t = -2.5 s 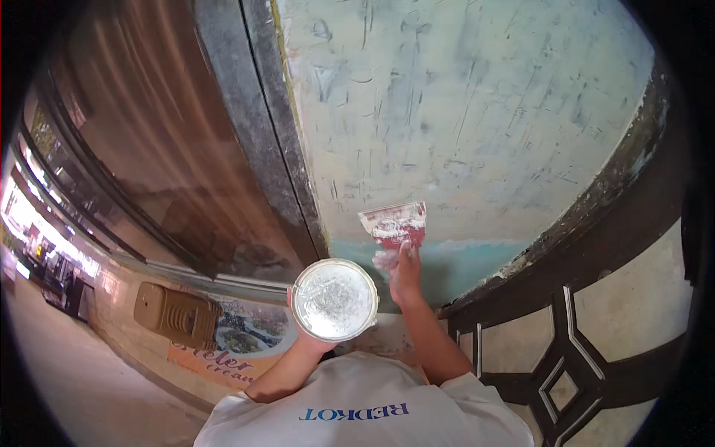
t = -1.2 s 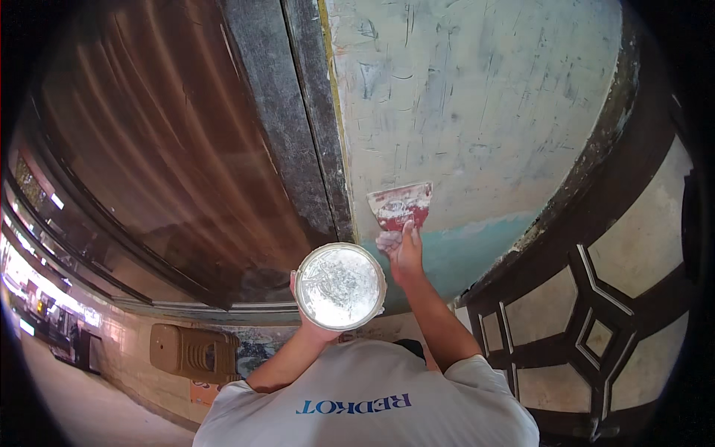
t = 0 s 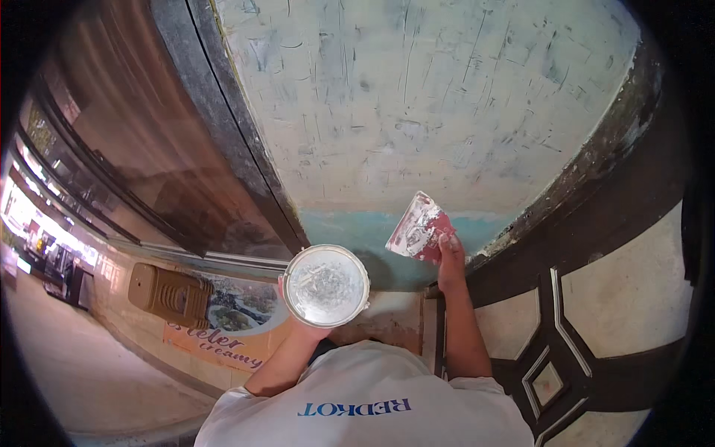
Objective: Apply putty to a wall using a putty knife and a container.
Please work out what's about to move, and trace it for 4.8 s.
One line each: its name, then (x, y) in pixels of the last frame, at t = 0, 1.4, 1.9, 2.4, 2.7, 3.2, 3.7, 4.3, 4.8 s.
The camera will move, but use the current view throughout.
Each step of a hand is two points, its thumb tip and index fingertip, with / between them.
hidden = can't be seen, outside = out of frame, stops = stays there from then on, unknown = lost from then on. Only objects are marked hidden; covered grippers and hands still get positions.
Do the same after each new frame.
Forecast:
round putty-smeared container lid: (326, 286) (274, 249) (247, 238) (252, 235) (258, 236) (271, 239) (254, 232) (224, 229) (234, 242)
red putty knife: (422, 230) (275, 274) (242, 253) (285, 216) (288, 220) (262, 251) (255, 230) (247, 223) (252, 230)
left hand: (277, 276)/(325, 254) (240, 226)/(284, 222) (219, 217)/(254, 213) (215, 245)/(255, 214) (227, 249)/(264, 213) (232, 220)/(276, 214) (216, 214)/(259, 203) (211, 248)/(217, 210) (212, 232)/(224, 206)
right hand: (441, 233)/(432, 228) (296, 277)/(291, 273) (260, 262)/(255, 258) (291, 211)/(292, 205) (294, 220)/(294, 214) (281, 266)/(273, 261) (282, 242)/(274, 237) (252, 225)/(255, 217) (260, 219)/(255, 218)

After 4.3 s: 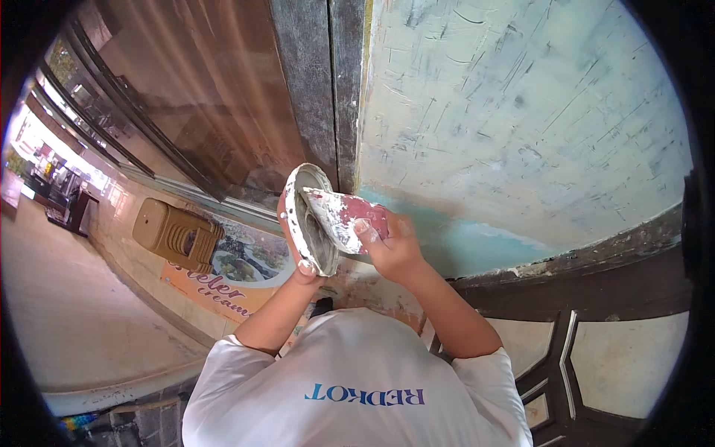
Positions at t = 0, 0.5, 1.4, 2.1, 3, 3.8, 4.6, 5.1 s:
round putty-smeared container lid: (312, 220) (313, 234) (330, 240) (312, 235) (325, 247) (358, 279) (319, 276) (298, 274)
red putty knife: (345, 219) (348, 229) (397, 220) (323, 225) (384, 221) (410, 239) (382, 203) (383, 199)
left hand: (294, 246)/(299, 189) (287, 217)/(304, 183) (279, 224)/(327, 208) (280, 206)/(328, 206) (283, 220)/(332, 218) (317, 267)/(357, 256) unknown
right hand: (355, 226)/(356, 214) (363, 219)/(353, 213) (417, 227)/(414, 212) (339, 215)/(346, 209) (402, 230)/(402, 220) (435, 257)/(431, 240) (381, 212)/(388, 203) (384, 209)/(388, 202)

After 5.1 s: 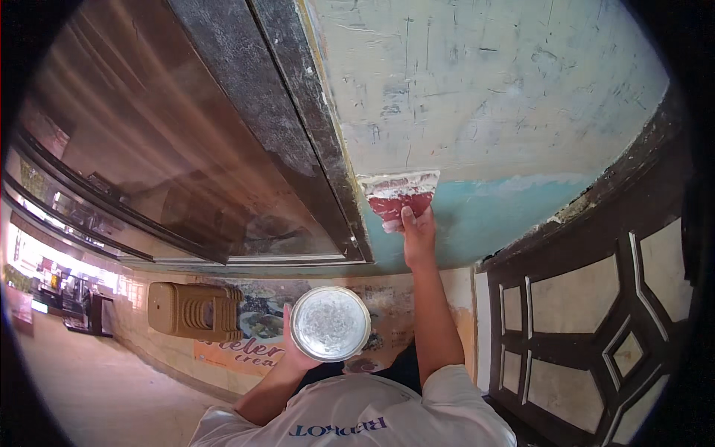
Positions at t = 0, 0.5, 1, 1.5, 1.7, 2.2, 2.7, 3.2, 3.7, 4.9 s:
round putty-smeared container lid: (331, 324) (353, 323) (367, 318) (354, 324) (346, 325) (322, 326) (319, 330) (316, 335) (303, 341) (299, 337)
red putty knife: (400, 194) (412, 203) (411, 195) (417, 204) (413, 248) (472, 236) (479, 233) (440, 210) (421, 213) (400, 231)
left hand: (284, 304)/(333, 294) (306, 302)/(354, 292) (322, 299)/(367, 290) (309, 301)/(357, 291) unknown
right hand: (406, 205)/(406, 196) (414, 210)/(415, 198) (417, 208)/(417, 195) (423, 212)/(422, 204) (431, 245)/(424, 238) (478, 272)/(463, 248) (503, 269)/(506, 246) (425, 222)/(427, 211) (408, 223)/(408, 213) (392, 243)/(390, 236)

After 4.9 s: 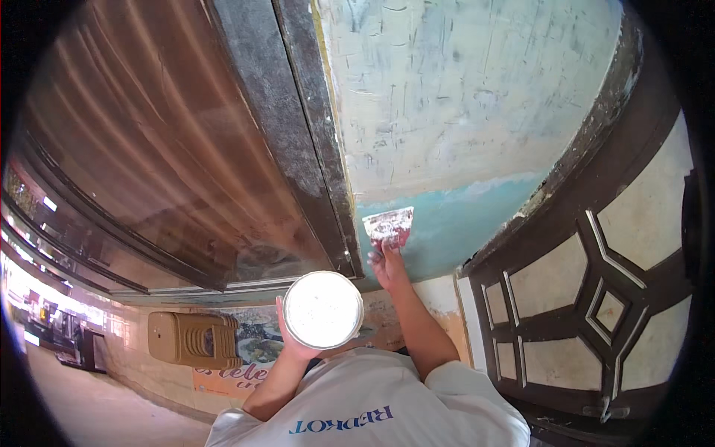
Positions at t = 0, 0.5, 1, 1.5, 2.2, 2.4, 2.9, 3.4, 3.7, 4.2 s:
round putty-smeared container lid: (323, 310) (322, 311) (325, 313) (327, 314) (336, 321) (338, 316) (330, 314) (333, 298) hidden hidden
red putty knife: (389, 227) (388, 217) (387, 204) (392, 202) (410, 192) (404, 203) (411, 198) (441, 160) (443, 186) (475, 149)
right hand: (384, 237)/(381, 232) (380, 229)/(375, 226) (380, 221)/(375, 219) (386, 216)/(382, 214) (404, 209)/(398, 205) (403, 214)/(398, 211) (408, 213)/(402, 211) (440, 177)/(429, 179) (446, 199)/(438, 197) (486, 154)/(485, 150)

